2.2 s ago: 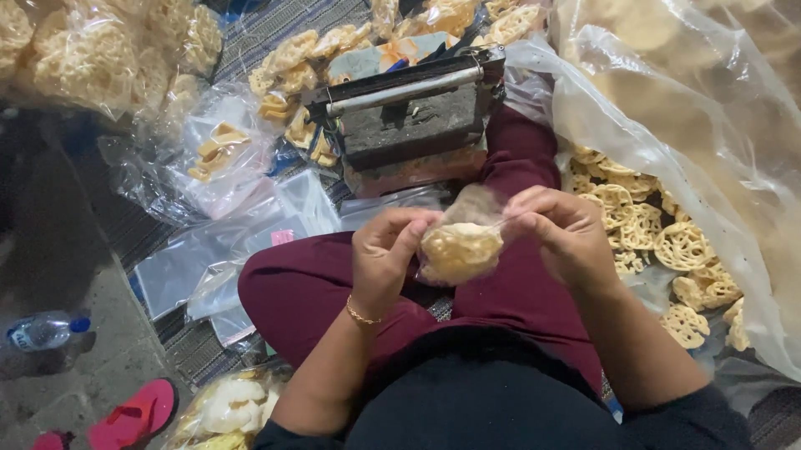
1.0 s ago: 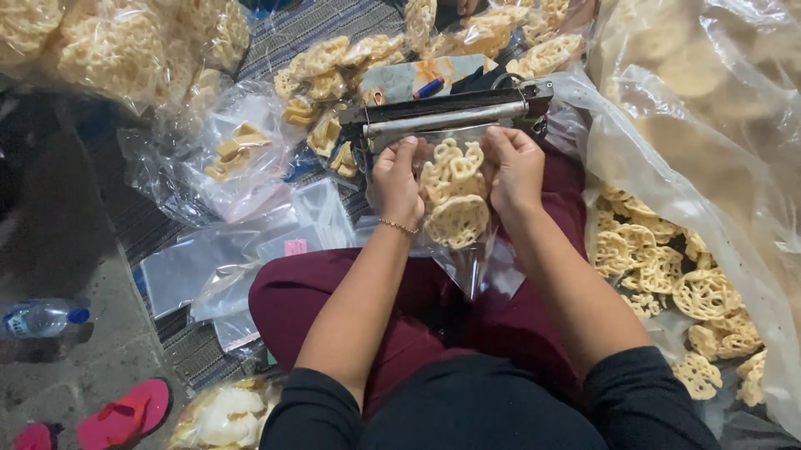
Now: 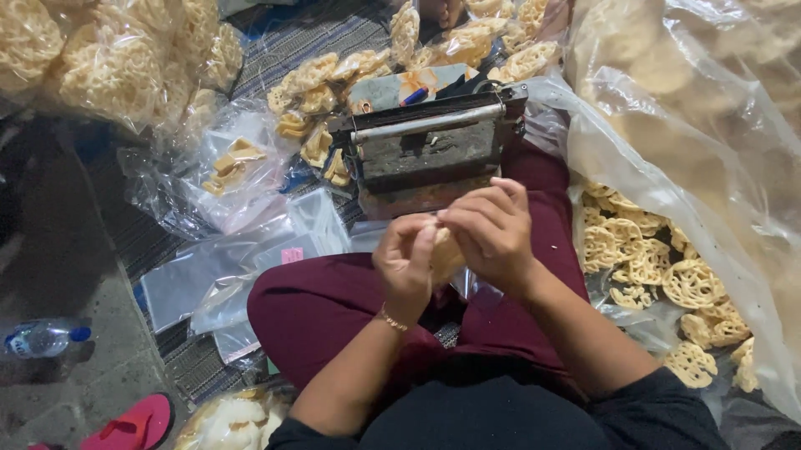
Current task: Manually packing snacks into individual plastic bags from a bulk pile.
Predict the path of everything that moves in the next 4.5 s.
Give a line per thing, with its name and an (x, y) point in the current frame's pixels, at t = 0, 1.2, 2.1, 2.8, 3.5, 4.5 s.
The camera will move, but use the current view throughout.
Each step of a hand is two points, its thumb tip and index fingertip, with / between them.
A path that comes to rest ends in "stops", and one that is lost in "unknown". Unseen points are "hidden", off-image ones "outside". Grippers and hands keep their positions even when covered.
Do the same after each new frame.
clear bag filled with crackers: (446, 254) (490, 356) hidden hidden hidden hidden
small clear plastic bag: (464, 284) hidden (505, 273) (483, 259) (537, 338) (454, 302)
left hand: (431, 226)/(429, 226) outside/(484, 351) (523, 328)/(525, 288) (487, 291)/(495, 282) (531, 332)/(544, 331) (431, 283)/(459, 268)
right hand: (444, 221)/(438, 217) (532, 353)/(490, 341) (703, 334)/(712, 348) (674, 310)/(683, 305) (675, 291)/(677, 299) (649, 239)/(627, 213)

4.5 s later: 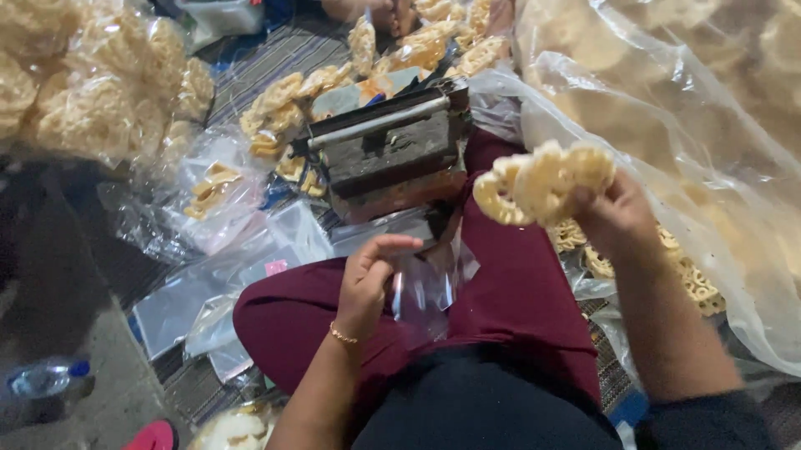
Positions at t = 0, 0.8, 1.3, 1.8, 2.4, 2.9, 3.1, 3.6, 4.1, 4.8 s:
small clear plastic bag: (423, 285) (432, 276) (436, 275) (433, 276) (444, 283) (469, 286) (478, 282) (430, 279) (475, 286) (461, 285)
handful of round lattice crackers: (543, 184) (470, 234) (464, 222) (417, 236) (449, 274) (467, 294) (469, 285) (429, 285) (462, 301) (450, 309)
broken lattice cracker piece: hidden hidden hidden hidden hidden hidden hidden hidden (569, 223) (464, 262)
left hand: (392, 266)/(415, 247) (411, 247)/(421, 229) (421, 251)/(428, 228) (442, 262)/(458, 230) (437, 287)/(437, 226) (469, 301)/(460, 244) (460, 302)/(470, 260) (431, 280)/(423, 240) (473, 294)/(480, 247) (457, 269)/(466, 255)
right hand: (577, 194)/(560, 175) (492, 242)/(476, 225) (481, 235)/(474, 224) (460, 255)/(457, 242) (478, 259)/(471, 235) (479, 258)/(482, 253) (487, 249)/(485, 249) (643, 278)/(641, 269) (587, 238)/(585, 212) (528, 246)/(503, 234)

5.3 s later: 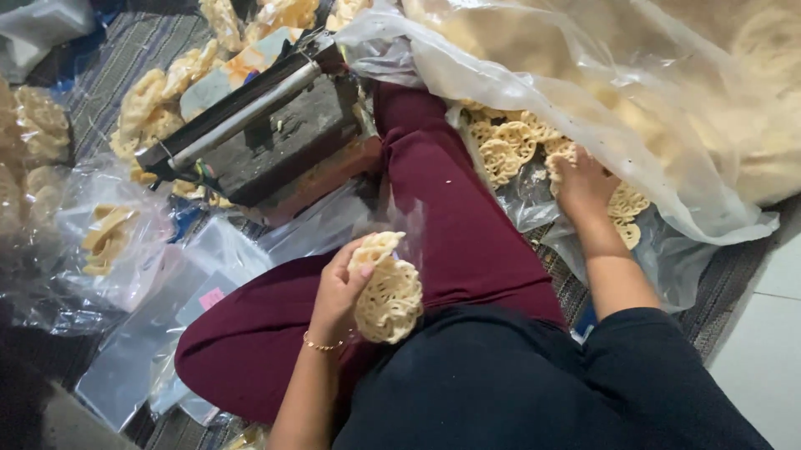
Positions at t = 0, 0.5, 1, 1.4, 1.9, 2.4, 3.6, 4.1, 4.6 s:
small clear plastic bag: (389, 275) (383, 268) (378, 265) (366, 258) (390, 258) (387, 274) (402, 262) (389, 275) (397, 284)
handful of round lattice crackers: (388, 300) (383, 294) (380, 292) (378, 281) (387, 292) (387, 306) (388, 291) (389, 299) (398, 313)
broken lattice cracker piece: (377, 250) (359, 241) (355, 242) (340, 228) (377, 227) (376, 241) (396, 242) (377, 243) (392, 258)
small cracker piece: hidden hidden hidden hidden hidden hidden (474, 153) (401, 228) (418, 245)
left hand: (374, 267)/(375, 238) (355, 257)/(354, 232) (352, 259)/(352, 234) (333, 243)/(345, 220) (370, 248)/(375, 218) (367, 259)/(374, 231) (401, 271)/(385, 218) (386, 256)/(381, 216) (394, 270)/(396, 233)
right hand: (561, 179)/(556, 163) (509, 170)/(503, 152) (539, 168)/(558, 164) (528, 179)/(546, 164) (530, 164)/(539, 158) (512, 185)/(528, 174) (472, 162)/(465, 134) (420, 244)/(420, 235) (420, 260)/(407, 236)

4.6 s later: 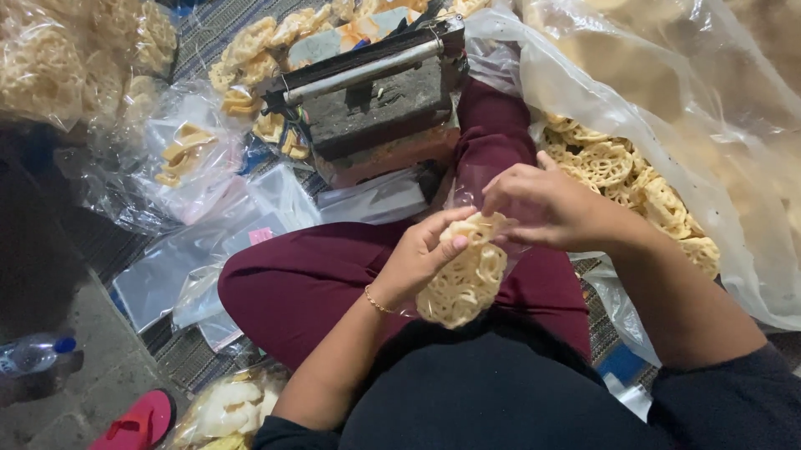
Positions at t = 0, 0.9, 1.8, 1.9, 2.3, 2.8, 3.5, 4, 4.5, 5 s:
small clear plastic bag: (466, 256) (458, 273) (461, 250) (455, 248) (446, 231) (443, 218) (424, 198) (392, 140) (389, 141) (399, 211)
handful of round lattice crackers: (459, 283) (452, 298) (453, 280) (451, 267) (442, 251) (441, 236) (425, 201) (397, 159) (392, 160) (398, 216)
broken lattice cracker piece: (468, 231) (454, 256) (450, 238) (449, 232) hidden hidden hidden hidden hidden hidden
left hand: (470, 241)/(476, 210) (470, 272)/(474, 239) (451, 242)/(445, 189) (453, 250)/(438, 184) (410, 200)/(419, 197) (402, 198)/(400, 200) (383, 182)/(384, 180) (338, 101)/(344, 104) (336, 98)/(335, 109) (371, 182)/(377, 183)
right hand: (495, 240)/(489, 215) (474, 246)/(475, 239) (491, 218)/(487, 152) (493, 209)/(484, 177) (500, 187)/(496, 196) (496, 195)/(503, 205) (473, 189)/(466, 187) (414, 72)/(416, 74) (409, 76)/(413, 84) (400, 171)/(399, 175)

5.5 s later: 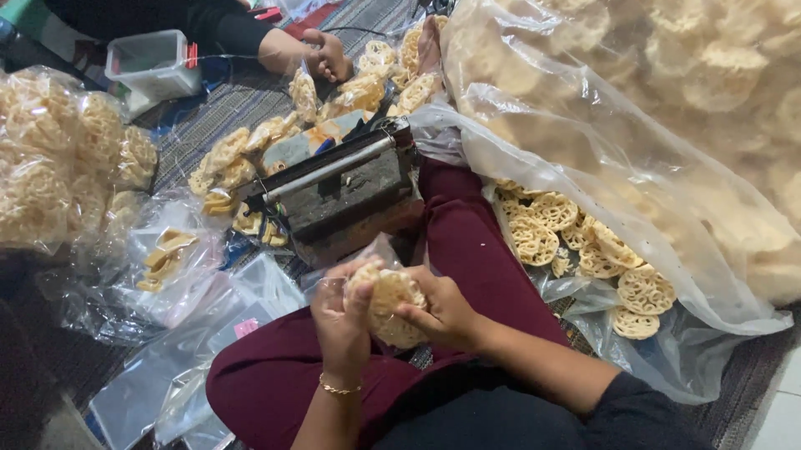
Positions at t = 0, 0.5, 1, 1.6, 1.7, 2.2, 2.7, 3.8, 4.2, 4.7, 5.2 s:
small clear plastic bag: (390, 300) (392, 177) hidden hidden hidden hidden hidden hidden hidden hidden hidden
handful of round lattice crackers: (396, 312) (400, 192) hidden hidden hidden hidden hidden hidden hidden hidden hidden
small clear plastic bag: (417, 298) (424, 296) (423, 280) (441, 278) (428, 281) (436, 302) (425, 293) (383, 320) (388, 330) (403, 339) (411, 337)
pair of round lattice crackers: hidden hidden hidden hidden hidden (578, 250) (555, 248) (481, 252) (431, 315) (417, 313) (416, 312)
left hand: (369, 284)/(367, 267) (391, 262)/(393, 244) (432, 307)/(440, 295) (483, 340)/(466, 320) (470, 337)/(463, 321) (445, 303)/(441, 258) (427, 301)/(408, 262) (362, 305)/(365, 297) (357, 319)/(371, 325) (384, 310)/(392, 297) (398, 314)/(407, 298)
right hand: (399, 309)/(396, 279) (490, 192)/(450, 167) (583, 238)/(587, 227) (589, 251)/(600, 244) (589, 250)/(603, 249) (567, 256)/(581, 252) (557, 262)/(567, 247) (496, 280)/(493, 224) (463, 323)/(428, 283) (447, 335)/(425, 301) (445, 326)/(416, 322)

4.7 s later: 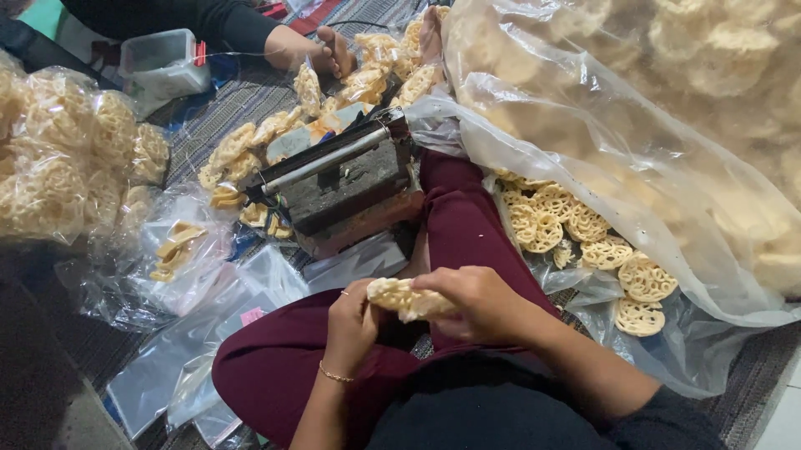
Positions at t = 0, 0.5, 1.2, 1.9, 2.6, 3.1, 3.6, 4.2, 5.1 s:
small clear plastic bag: (396, 325) (402, 321) (401, 315) (397, 314) (422, 265) (428, 314) (440, 303) (407, 288) (389, 287)
pair of round lattice crackers: (408, 299) (405, 296) (403, 286) (387, 285) (426, 263) (428, 321) (436, 321) (407, 301) (391, 304)
left hand: (378, 296)/(386, 284) (392, 300)/(400, 285) (372, 295)/(392, 273) (382, 300)/(391, 266) (395, 309)/(399, 274) (433, 327)/(431, 296) (439, 325)/(440, 294) (411, 306)/(399, 277) (391, 304)/(381, 278)
right hand: (438, 320)/(415, 286) (434, 310)/(405, 306) (448, 307)/(405, 303) (398, 302)/(386, 285) (454, 231)/(452, 202) (425, 286)/(412, 285) (467, 253)/(463, 250) (552, 238)/(551, 226) (552, 219)/(534, 192)

